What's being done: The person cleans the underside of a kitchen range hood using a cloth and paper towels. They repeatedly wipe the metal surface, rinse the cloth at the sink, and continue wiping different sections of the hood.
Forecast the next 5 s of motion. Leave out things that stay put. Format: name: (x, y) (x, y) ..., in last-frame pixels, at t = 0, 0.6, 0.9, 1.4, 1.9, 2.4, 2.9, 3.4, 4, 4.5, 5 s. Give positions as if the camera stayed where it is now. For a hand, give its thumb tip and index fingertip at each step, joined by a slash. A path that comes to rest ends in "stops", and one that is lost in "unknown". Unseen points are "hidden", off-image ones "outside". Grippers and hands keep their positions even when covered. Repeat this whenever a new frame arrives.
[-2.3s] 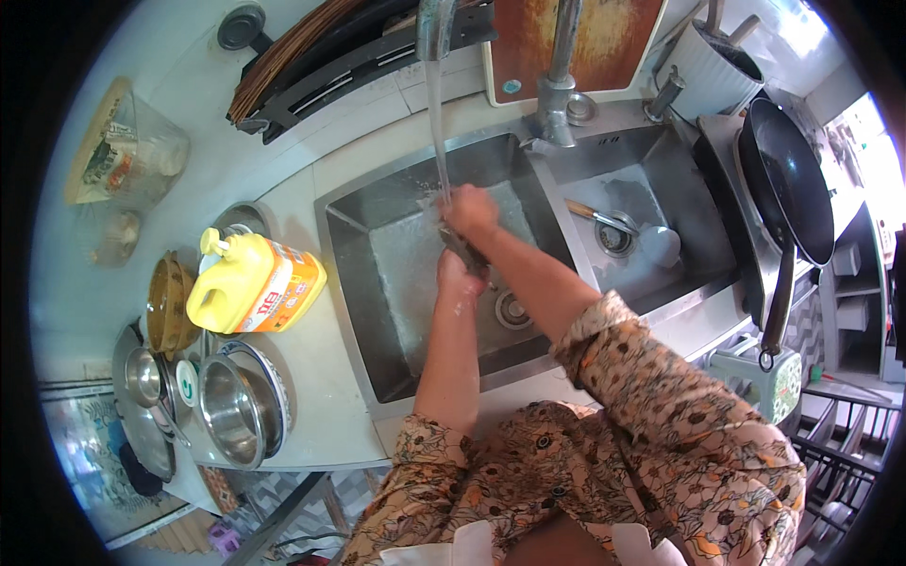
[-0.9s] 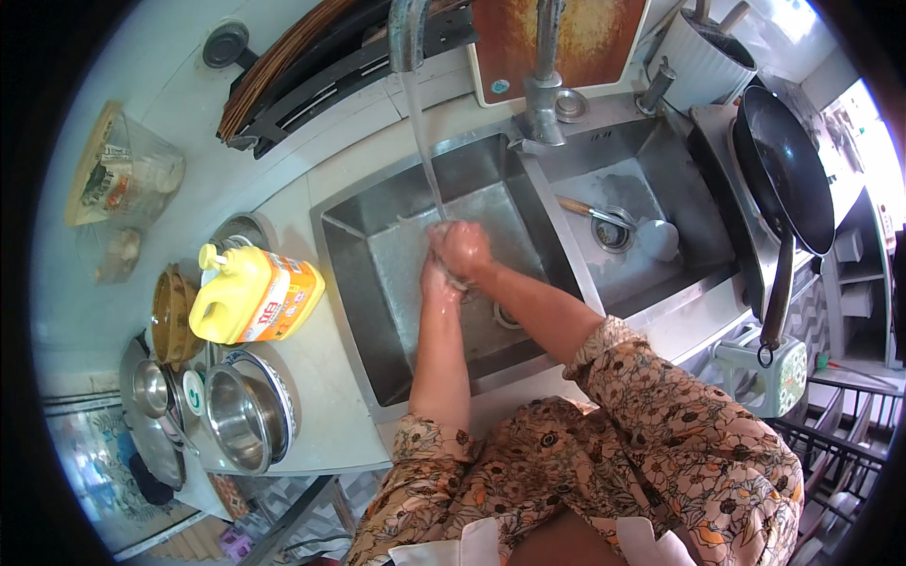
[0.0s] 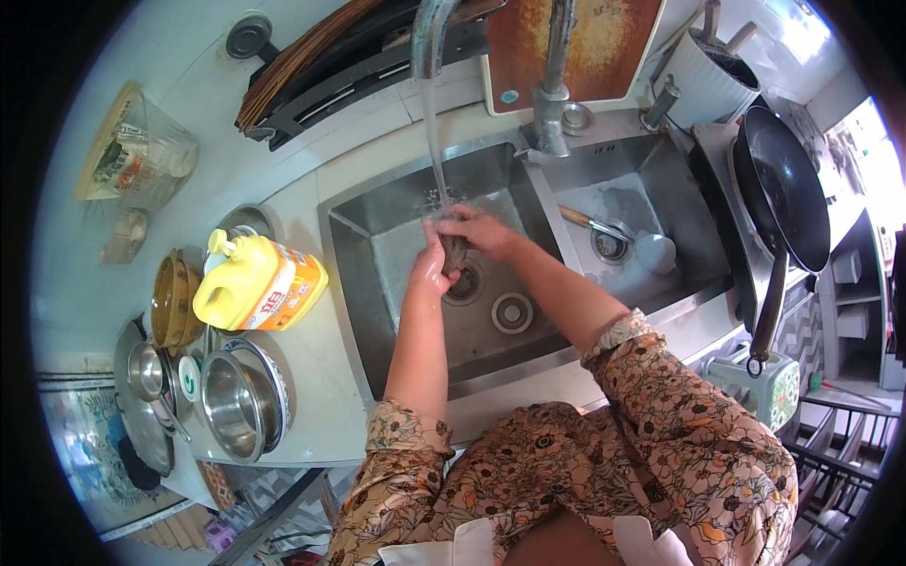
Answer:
gray-brown cleaning cloth: (453, 248) (461, 250) (441, 243) (454, 236) (455, 219) (456, 228) (454, 245) (439, 233) (371, 291) (301, 274) (318, 279)
left hand: (426, 219)/(456, 238) (440, 219)/(447, 220) (417, 220)/(431, 212) (424, 222)/(452, 219) (420, 206)/(452, 204) (422, 217)/(462, 217) (448, 238)/(458, 236) (409, 220)/(424, 217) (318, 290)/(347, 246) (266, 305)/(272, 250) (273, 293)/(294, 245)
right hand: (441, 215)/(437, 216) (447, 217)/(443, 231) (428, 228)/(423, 217) (443, 209)/(445, 225) (494, 174)/(496, 142) (477, 187)/(479, 149) (440, 229)/(439, 224) (438, 211)/(438, 209) (347, 201)/(348, 177) (229, 234)/(237, 236) (225, 201)/(244, 185)

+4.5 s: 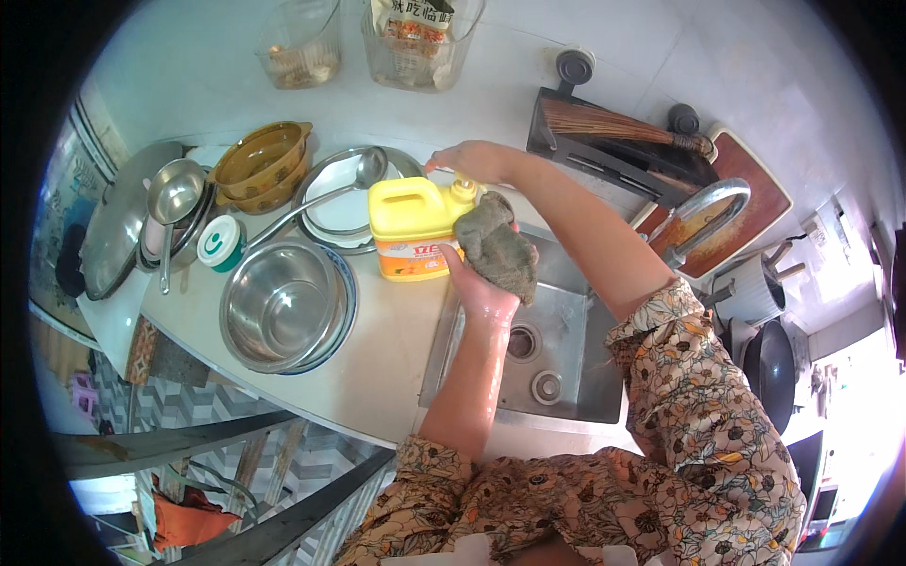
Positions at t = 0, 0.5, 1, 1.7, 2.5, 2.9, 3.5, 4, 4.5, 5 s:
gray-brown cleaning cloth: (497, 248) (495, 261) (593, 304) (707, 502) (775, 484) (804, 459) (878, 358) (893, 309) (892, 314) (891, 307)
left hand: (438, 243)/(485, 211) (447, 240)/(494, 222) (569, 281)/(607, 288) (723, 472)/(722, 489) (786, 459)/(782, 468) (816, 440)/(810, 439) (797, 412)/(799, 402) (777, 423)/(776, 420) stops
right hand: (442, 163)/(430, 169) (503, 147)/(495, 147) (567, 297)/(575, 298) (715, 492)/(723, 493) (783, 492)/(784, 480) (804, 461)/(806, 451) (878, 360)/(882, 359) (892, 304)/(897, 309) unknown

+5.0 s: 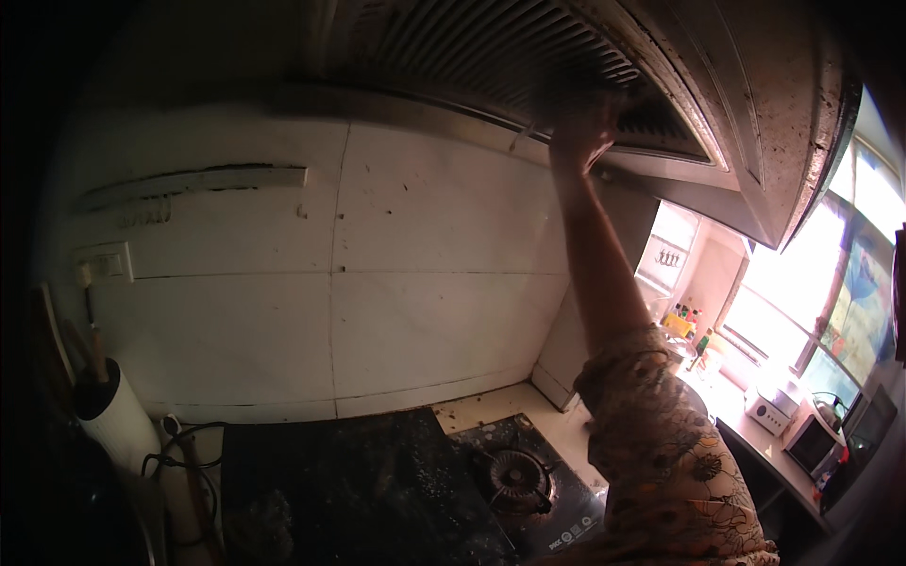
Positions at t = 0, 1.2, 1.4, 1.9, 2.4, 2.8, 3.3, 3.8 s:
gray-brown cleaning cloth: (578, 105) (474, 115) (536, 79) (491, 113) (460, 89) (487, 24) (422, 18) (357, 65)
right hand: (562, 98)/(591, 83) (489, 106)/(503, 91) (532, 69)/(554, 64) (490, 103)/(502, 92) (458, 96)/(477, 71) (489, 12)/(513, 0) (430, 10)/outside (371, 69)/(388, 57)

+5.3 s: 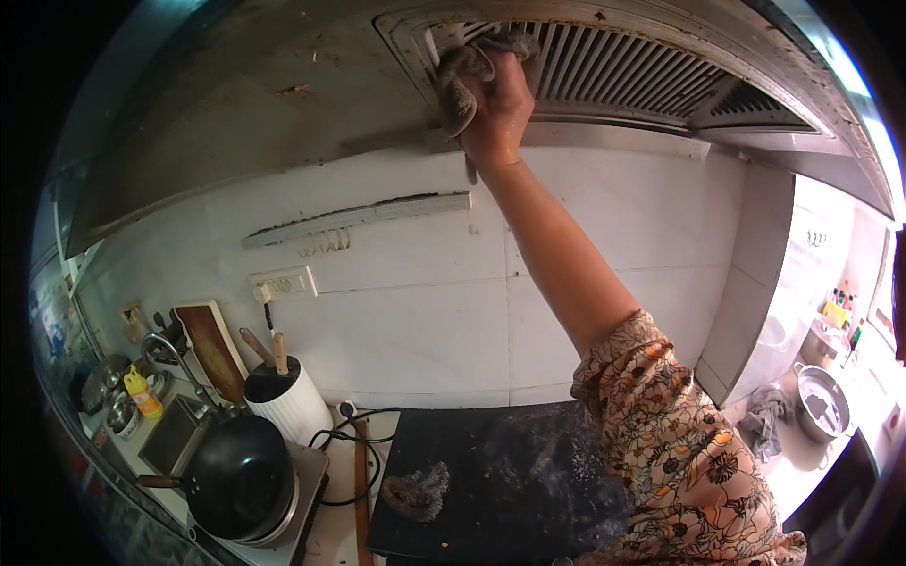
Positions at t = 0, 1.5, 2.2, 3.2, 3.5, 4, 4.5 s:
gray-brown cleaning cloth: (471, 71) (515, 53) (515, 55) (674, 74) (750, 86) stops
right hand: (459, 77)/(475, 54) (512, 67)/(503, 33) (522, 65)/(523, 21) (661, 69)/(648, 46) (736, 97)/(728, 80) (746, 92)/(737, 71) (744, 101)/(739, 81)

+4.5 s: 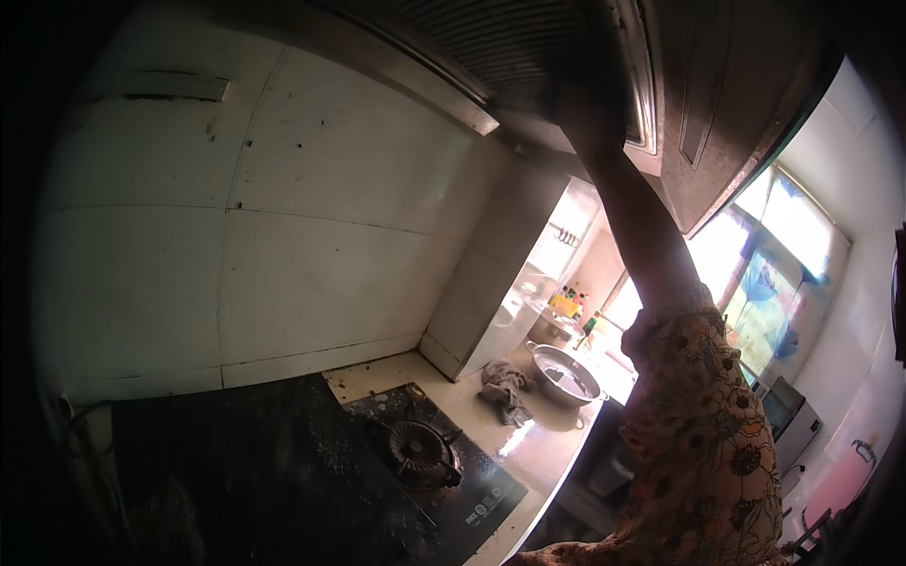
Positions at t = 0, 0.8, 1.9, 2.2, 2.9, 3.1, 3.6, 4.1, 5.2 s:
gray-brown cleaning cloth: (587, 88) (584, 137) (588, 186) (570, 261) (568, 364) (550, 303) (608, 147) (608, 162) (606, 153)
left hand: outside outside outside outside (558, 355)/(558, 332) (572, 307)/(572, 282) (621, 131)/(606, 108) (600, 137)/(597, 120) (617, 114)/(605, 97)
right hand: (570, 97)/(573, 83) (562, 133)/(562, 132) (578, 189)/(588, 183) (587, 254)/(585, 229) (586, 359)/(577, 327) (671, 282)/(682, 260) (727, 197)/(728, 173) stops

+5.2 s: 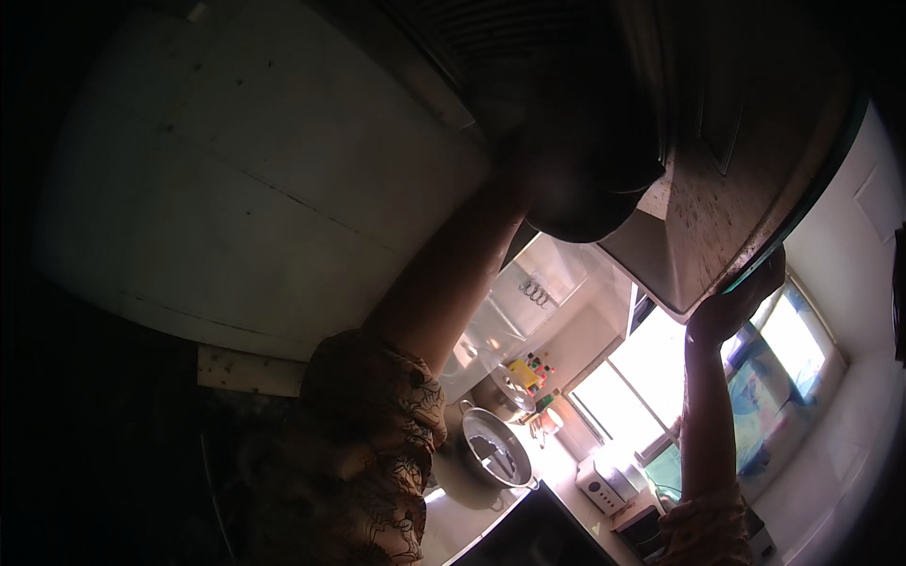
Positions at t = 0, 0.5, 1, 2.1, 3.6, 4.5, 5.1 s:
gray-brown cleaning cloth: (595, 170) (590, 182) (610, 187) (606, 156) (573, 119) (547, 58) (546, 53)
left hand: (618, 115)/(608, 95) (646, 134)/(632, 110) (671, 155)/(659, 126) (634, 120)/(620, 97) (616, 85)/(603, 56) (590, 88)/(579, 55) (579, 29)/(568, 2)
right hand: (757, 266)/(766, 233) (736, 270)/(779, 248) (741, 276)/(774, 258) (703, 260)/(764, 261) (705, 295)/(758, 258) (702, 290)/(750, 254) (719, 396)/(716, 324)

